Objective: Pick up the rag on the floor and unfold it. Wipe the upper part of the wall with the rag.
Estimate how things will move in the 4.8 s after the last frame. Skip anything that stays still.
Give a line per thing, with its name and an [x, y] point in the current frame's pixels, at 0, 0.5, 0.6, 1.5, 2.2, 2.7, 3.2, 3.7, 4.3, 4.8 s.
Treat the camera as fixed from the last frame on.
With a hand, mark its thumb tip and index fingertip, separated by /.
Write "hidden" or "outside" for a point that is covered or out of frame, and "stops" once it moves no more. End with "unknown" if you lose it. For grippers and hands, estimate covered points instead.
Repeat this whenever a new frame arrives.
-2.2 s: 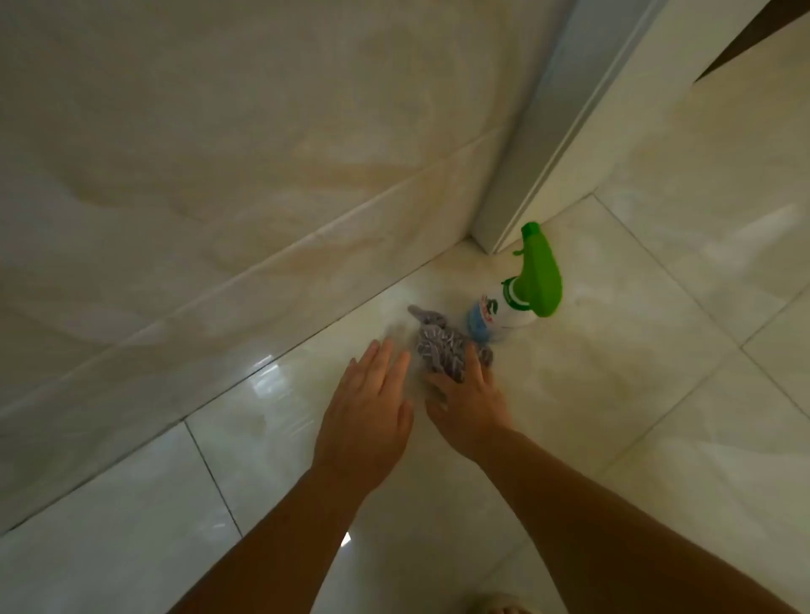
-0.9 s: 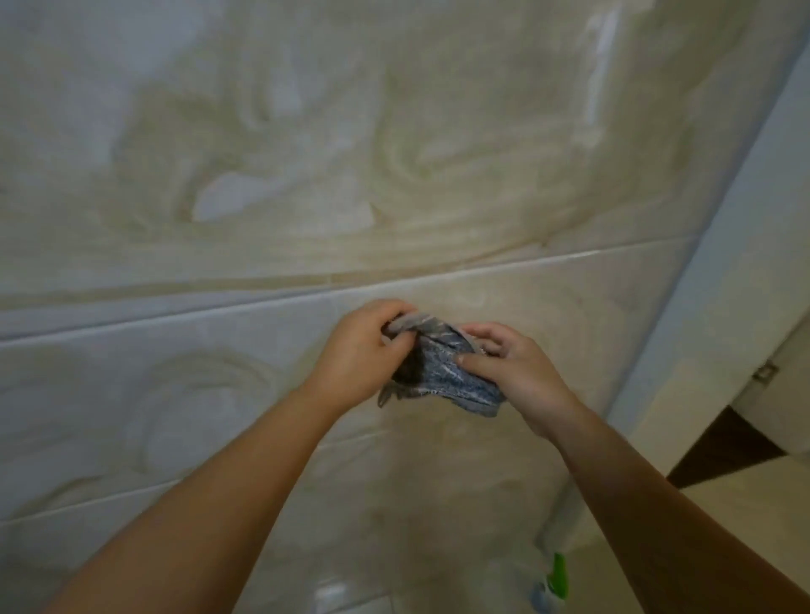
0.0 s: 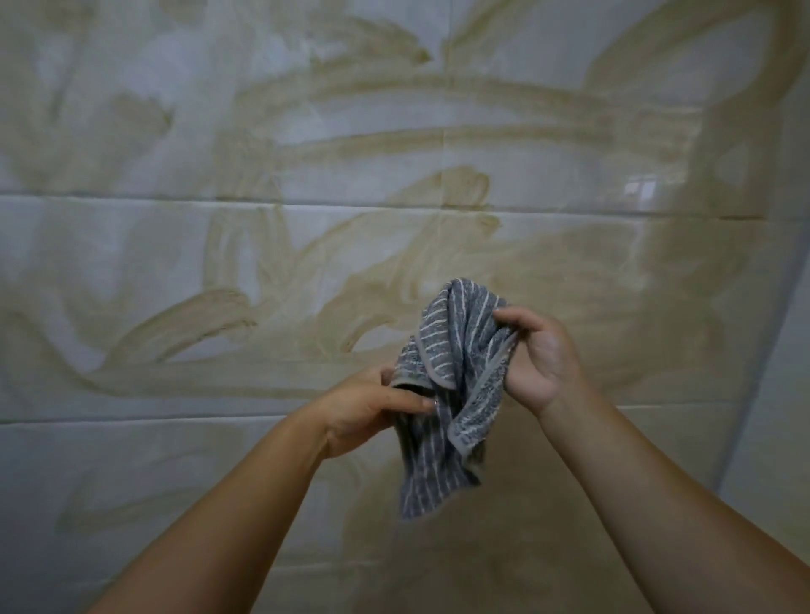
gray striped rag: [449, 386] [399, 354] [397, 352] [363, 329] [268, 279] [236, 184] [213, 99] outside outside outside
left hand: [431, 416]/[439, 392] [338, 279]/[348, 302] [339, 273]/[335, 295] [327, 260]/[341, 261] [251, 208]/[259, 217] [201, 107]/[208, 104] outside outside outside outside
right hand: [487, 314]/[461, 301] [491, 295]/[500, 306] [494, 289]/[504, 291] [352, 264]/[359, 254] [290, 238]/[297, 221] [229, 114]/[251, 108] [169, 104]/[154, 50] outside outside outside

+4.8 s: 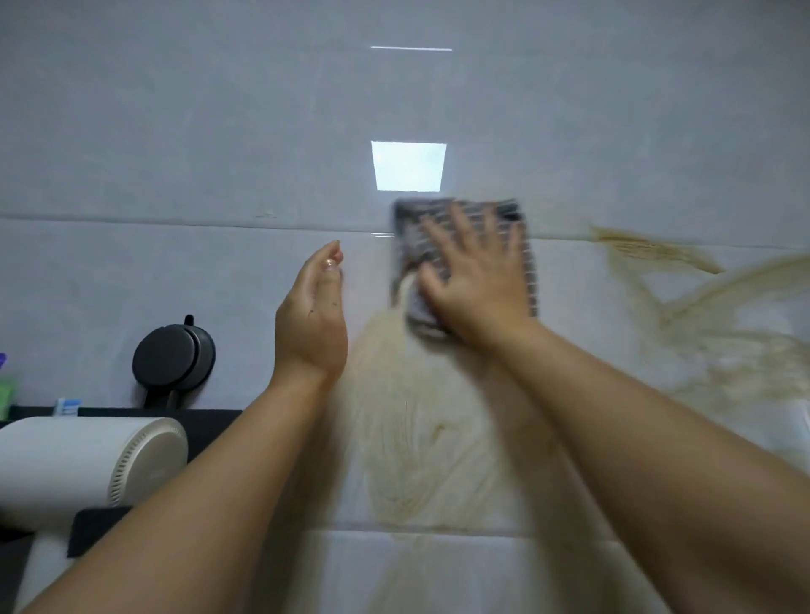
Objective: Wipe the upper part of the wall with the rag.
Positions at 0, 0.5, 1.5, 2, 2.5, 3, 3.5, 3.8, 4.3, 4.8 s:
gray striped rag: [464, 267] [522, 224] [367, 463] [368, 466] [360, 465] [446, 465] [535, 439] [584, 452] [675, 293] [680, 268]
left hand: [328, 265]/[339, 242] [334, 272]/[346, 246] [255, 334]/[274, 311] [266, 361]/[284, 334] [304, 403]/[306, 352] [353, 409]/[341, 353] [394, 400]/[376, 339] [472, 395]/[461, 331] [531, 389]/[481, 320] [525, 391]/[480, 324]
right hand: [428, 263]/[433, 214] [482, 214]/[498, 173] [320, 488]/[295, 429] [312, 493]/[293, 431] [300, 480]/[309, 405] [394, 473]/[395, 405] [492, 429]/[495, 368] [537, 459]/[527, 394] [636, 295]/[638, 248] [636, 262]/[653, 221]

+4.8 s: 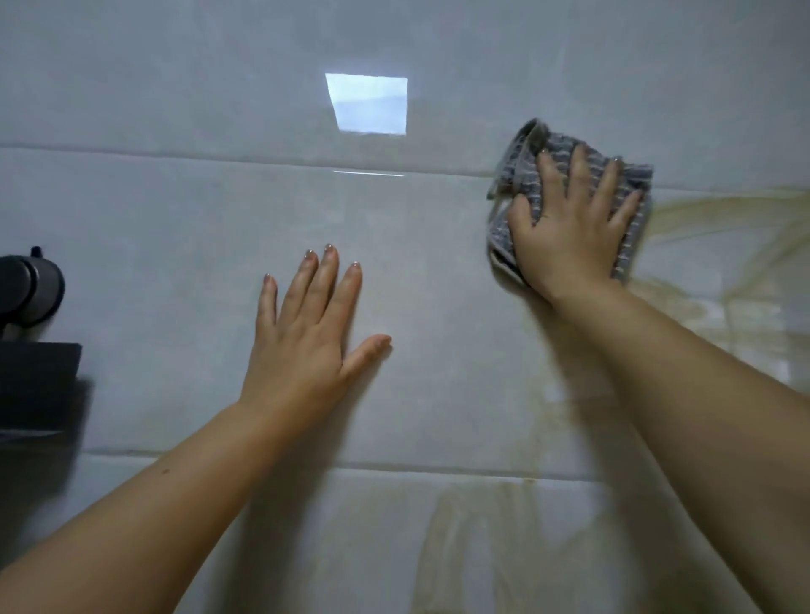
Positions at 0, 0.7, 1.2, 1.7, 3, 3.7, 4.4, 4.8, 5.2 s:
gray striped rag: [567, 208] [521, 216] [637, 257] [642, 349] [659, 376] [730, 304] [636, 274] [681, 277] [594, 229]
left hand: [379, 330]/[348, 262] [381, 328]/[348, 262] [381, 329]/[348, 258] [413, 345]/[387, 273] [535, 369]/[511, 301] [613, 368]/[541, 282] [606, 367]/[546, 278] [601, 368]/[547, 282] [600, 372]/[549, 280]
right hand: [520, 199]/[548, 155] [497, 212]/[516, 161] [590, 247]/[612, 200] [574, 356]/[595, 300] [612, 366]/[628, 305] [679, 302]/[679, 241] [594, 279]/[591, 217] [639, 280]/[636, 222] [554, 229]/[558, 174]

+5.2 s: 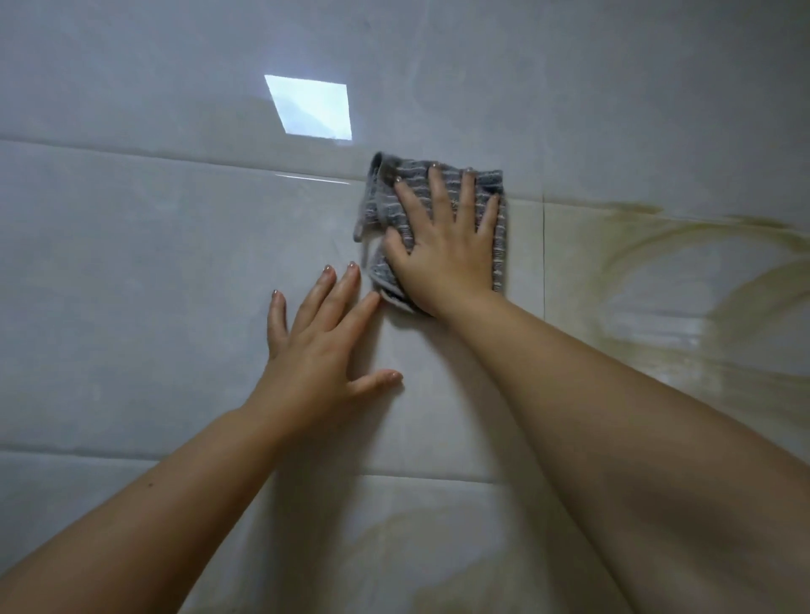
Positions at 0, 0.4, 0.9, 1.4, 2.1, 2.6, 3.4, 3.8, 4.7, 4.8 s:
gray striped rag: [433, 233] [474, 231] [470, 305] [505, 389] [585, 348] [692, 248] [557, 252] [626, 276] [690, 396] [647, 383]
left hand: [398, 368]/[379, 279] [253, 332]/[256, 281] [199, 356]/[220, 301] [301, 402]/[304, 337] [503, 357]/[474, 294] [506, 360]/[474, 298] [510, 359]/[476, 295] [508, 361]/[475, 298] [512, 359]/[477, 293] [514, 357]/[479, 293]
right hand: [390, 231]/[400, 179] [429, 217]/[455, 174] [405, 295]/[437, 252] [458, 390]/[467, 330] [539, 353]/[546, 295] [653, 232]/[678, 196] [517, 249]/[529, 199] [588, 263]/[607, 220] [634, 382]/[652, 330] [601, 374]/[622, 321]

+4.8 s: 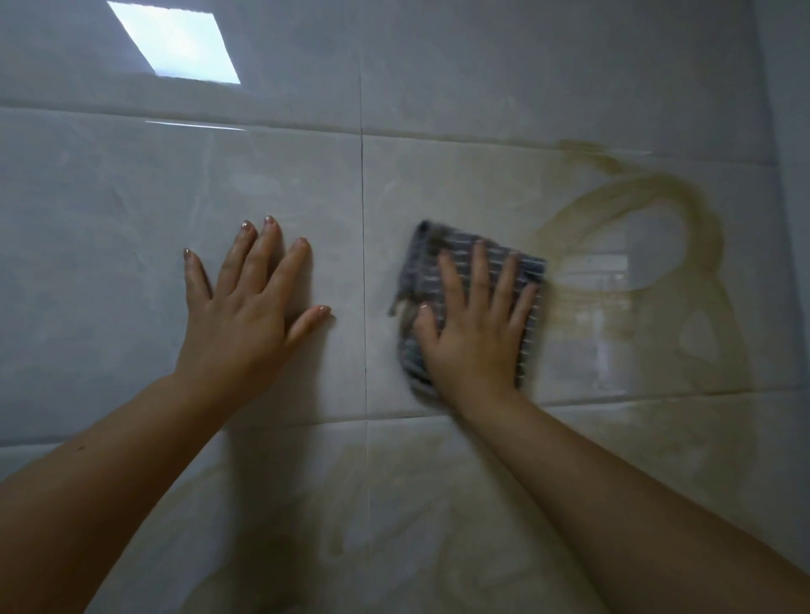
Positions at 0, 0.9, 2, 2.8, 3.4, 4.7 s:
gray striped rag: [468, 313] [534, 216] [591, 190] [625, 258] [699, 236] [585, 333]
left hand: [322, 300]/[295, 237] [462, 285]/[424, 214] [468, 281]/[426, 209] [530, 288]/[484, 223] [527, 284]/[486, 223] [505, 304]/[489, 251]
right hand: [425, 309]/[447, 255] [492, 204]/[507, 155] [555, 188]/[564, 141] [587, 256]/[597, 210] [662, 227]/[677, 190] [556, 329]/[564, 276]

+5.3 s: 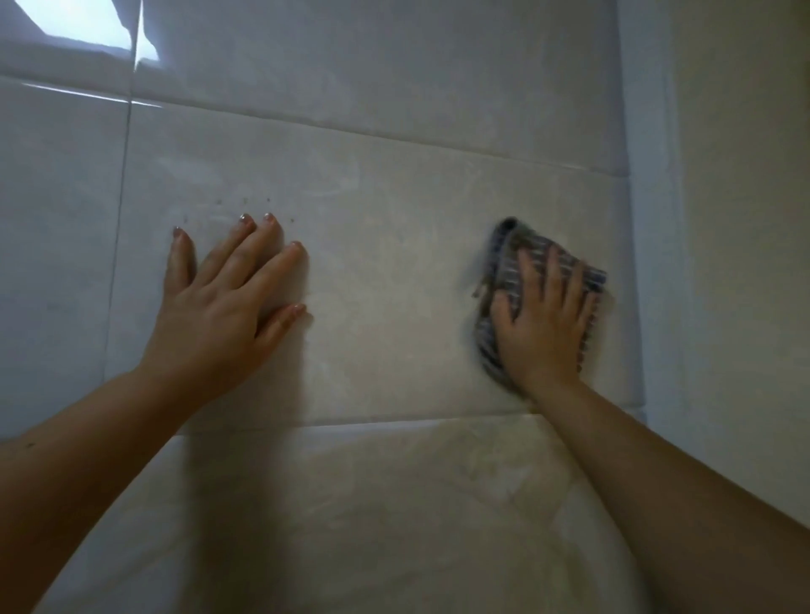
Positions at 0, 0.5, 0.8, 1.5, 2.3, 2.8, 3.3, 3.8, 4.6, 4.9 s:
gray striped rag: [538, 308] [575, 346] [424, 325] [382, 242] [95, 253] [65, 192] [361, 348] [502, 375] [475, 256] [446, 325]
left hand: [296, 301]/[289, 243] [292, 303]/[287, 247] [251, 288]/[267, 238] [61, 294]/[92, 242] outside outside [18, 354]/[50, 286] [273, 362]/[283, 296] [310, 329]/[305, 263] [326, 334]/[322, 267]
right hand: [506, 304]/[534, 266] [541, 325]/[578, 303] [390, 315]/[419, 268] [333, 228]/[381, 191] [18, 259]/[46, 184] outside/[9, 132] [311, 341]/[353, 292] [454, 361]/[490, 323] [438, 259]/[467, 217] [399, 325]/[417, 268]

